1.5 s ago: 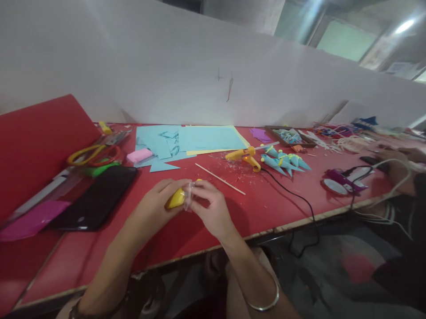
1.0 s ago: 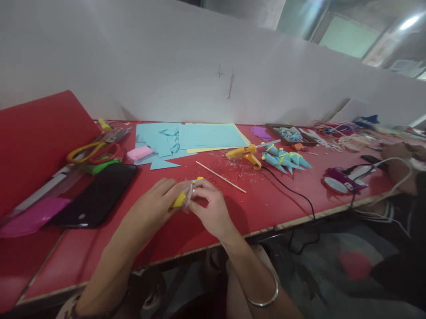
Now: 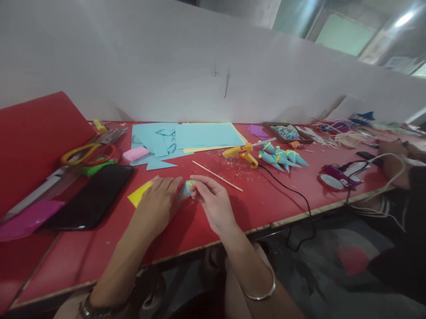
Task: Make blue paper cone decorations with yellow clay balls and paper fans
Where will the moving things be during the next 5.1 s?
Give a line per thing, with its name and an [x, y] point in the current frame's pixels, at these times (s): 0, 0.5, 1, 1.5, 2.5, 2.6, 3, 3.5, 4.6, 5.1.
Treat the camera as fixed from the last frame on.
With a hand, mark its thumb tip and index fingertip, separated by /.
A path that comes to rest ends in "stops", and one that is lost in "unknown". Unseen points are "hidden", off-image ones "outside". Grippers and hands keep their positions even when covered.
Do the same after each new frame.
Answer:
blue paper cone with yellow clay balls: [186, 190] [185, 185] [185, 181] [175, 173] [171, 173] [170, 174] [175, 175] [178, 177] [195, 185] [195, 185]
right hand: [196, 182]/[192, 178] [200, 180]/[198, 176] [201, 179]/[196, 181] [207, 176]/[200, 174] [200, 180]/[194, 174] [203, 179]/[195, 171] [199, 182]/[197, 181] [204, 178]/[196, 173] stops

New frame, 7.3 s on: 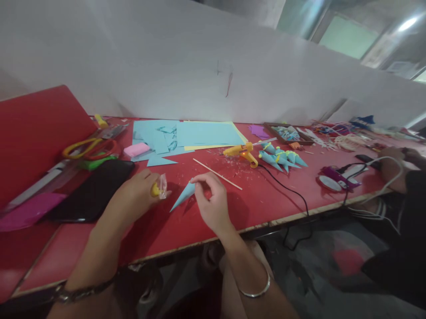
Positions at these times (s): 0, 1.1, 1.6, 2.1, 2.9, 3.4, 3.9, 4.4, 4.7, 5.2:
bag of yellow clay: [159, 188] [176, 195] [153, 184] [142, 191] stops
blue paper cone with yellow clay balls: [184, 195] [184, 195] [184, 195] [189, 185] [177, 175] [177, 178] [183, 180] [188, 181] [193, 183] [192, 183]
left hand: [168, 188]/[160, 189] [179, 189]/[174, 194] [151, 190]/[150, 176] [188, 191]/[185, 194] [183, 178]/[183, 196] [188, 186]/[190, 187] [193, 193]/[192, 189] [198, 188]/[193, 194] [203, 191]/[197, 198] [200, 190]/[195, 199]
right hand: [197, 184]/[189, 185] [179, 197]/[178, 203] [199, 179]/[194, 179] [204, 175]/[198, 175] [204, 175]/[198, 174] [204, 176]/[201, 175] [201, 178]/[195, 178] [201, 178]/[198, 175] [199, 181]/[195, 177] [202, 178]/[195, 176]

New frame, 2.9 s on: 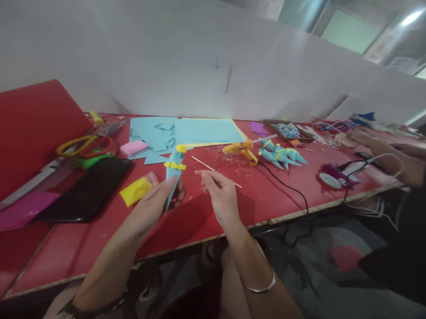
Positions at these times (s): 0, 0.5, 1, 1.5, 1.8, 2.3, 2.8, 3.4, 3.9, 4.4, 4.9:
bag of yellow clay: [138, 190] [138, 190] [138, 190] [138, 190] [138, 190] [138, 190] [138, 190] [138, 190] [138, 190] [145, 182] [158, 185]
blue paper cone with yellow clay balls: [174, 174] [174, 176] [180, 178] [185, 179] [190, 181] [189, 182] [185, 181] [185, 183] [184, 184] [189, 180] [189, 180]
left hand: [180, 176]/[181, 195] [186, 185]/[188, 185] [191, 192]/[190, 188] [196, 186]/[191, 192] [201, 189]/[195, 196] [198, 189]/[193, 198] [196, 191]/[189, 200] [194, 194]/[190, 198] [188, 191]/[183, 196] [159, 177]/[148, 173] [167, 184]/[165, 174]
right hand: [202, 173]/[196, 172] [203, 174]/[199, 173] [199, 177]/[193, 176] [199, 177]/[196, 173] [197, 179]/[193, 175] [200, 176]/[193, 174] [194, 180]/[191, 175] [196, 179]/[190, 180] [205, 173]/[197, 172] [204, 174]/[197, 176] [187, 187]/[178, 188]

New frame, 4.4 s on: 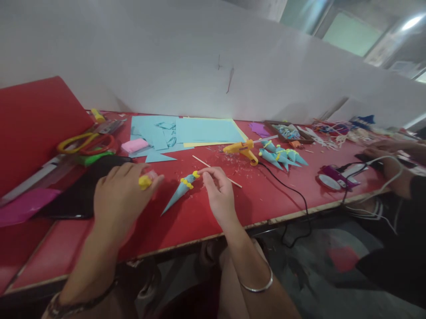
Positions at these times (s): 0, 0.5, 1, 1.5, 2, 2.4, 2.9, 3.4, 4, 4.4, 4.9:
bag of yellow clay: [146, 180] [159, 183] [170, 191] [177, 196] [148, 184] [133, 192] stops
blue paper cone with yellow clay balls: [182, 190] [182, 190] [182, 190] [182, 190] [182, 190] [182, 190] [180, 178] [181, 170] [187, 171] [193, 173] [195, 175]
left hand: [160, 175]/[149, 171] [168, 182]/[166, 172] [172, 194]/[175, 183] [176, 195]/[180, 189] [150, 182]/[147, 178] [173, 185]/[173, 177] [177, 188]/[171, 192] [185, 179]/[178, 194] [194, 182]/[187, 199] [197, 184]/[192, 208] [199, 186]/[193, 208]
right hand: [206, 173]/[198, 175] [188, 185]/[180, 186] [175, 196]/[170, 196] [175, 199]/[173, 202] [206, 172]/[199, 172] [203, 174]/[202, 167] [209, 171]/[209, 171] [208, 171]/[206, 167] [214, 169]/[208, 164] [214, 170]/[210, 164] [208, 173]/[205, 168]

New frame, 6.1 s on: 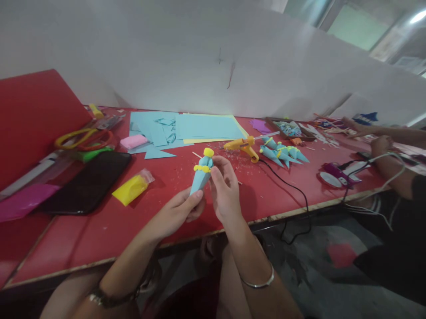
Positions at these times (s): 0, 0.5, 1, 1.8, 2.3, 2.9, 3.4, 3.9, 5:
blue paper cone with yellow clay balls: [201, 175] [203, 177] [199, 177] [191, 177] [182, 174] [180, 190] [182, 179] [190, 167] [192, 162]
left hand: [206, 189]/[195, 211] [205, 189]/[199, 213] [206, 191]/[200, 210] [193, 195]/[192, 200] [181, 187]/[185, 186] [187, 190]/[191, 192] [193, 213]/[188, 221] [194, 197]/[191, 207] [186, 190]/[181, 209]
right hand: [212, 167]/[212, 162] [216, 166]/[208, 158] [207, 169]/[201, 156] [209, 169]/[202, 168] [192, 187]/[194, 164] [169, 201]/[168, 186] [177, 193]/[161, 185] [187, 179]/[174, 179] [181, 184]/[172, 182]

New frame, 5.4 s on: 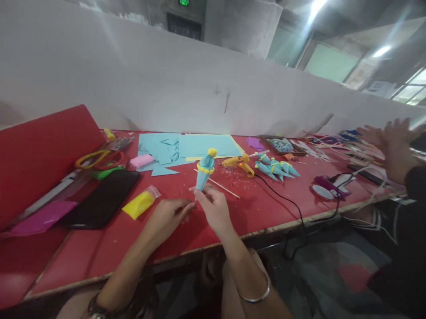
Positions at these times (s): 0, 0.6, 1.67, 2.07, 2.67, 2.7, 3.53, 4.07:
blue paper cone with yellow clay balls: [204, 173] [290, 168] [275, 169] hidden hidden hidden hidden hidden
orange hot glue gun: [239, 163] [239, 163] [239, 163] [239, 163] [239, 163] [239, 163] [247, 164] [249, 165]
right hand: [195, 190]/[188, 191] [279, 177]/[274, 183] [280, 171]/[277, 171] unknown

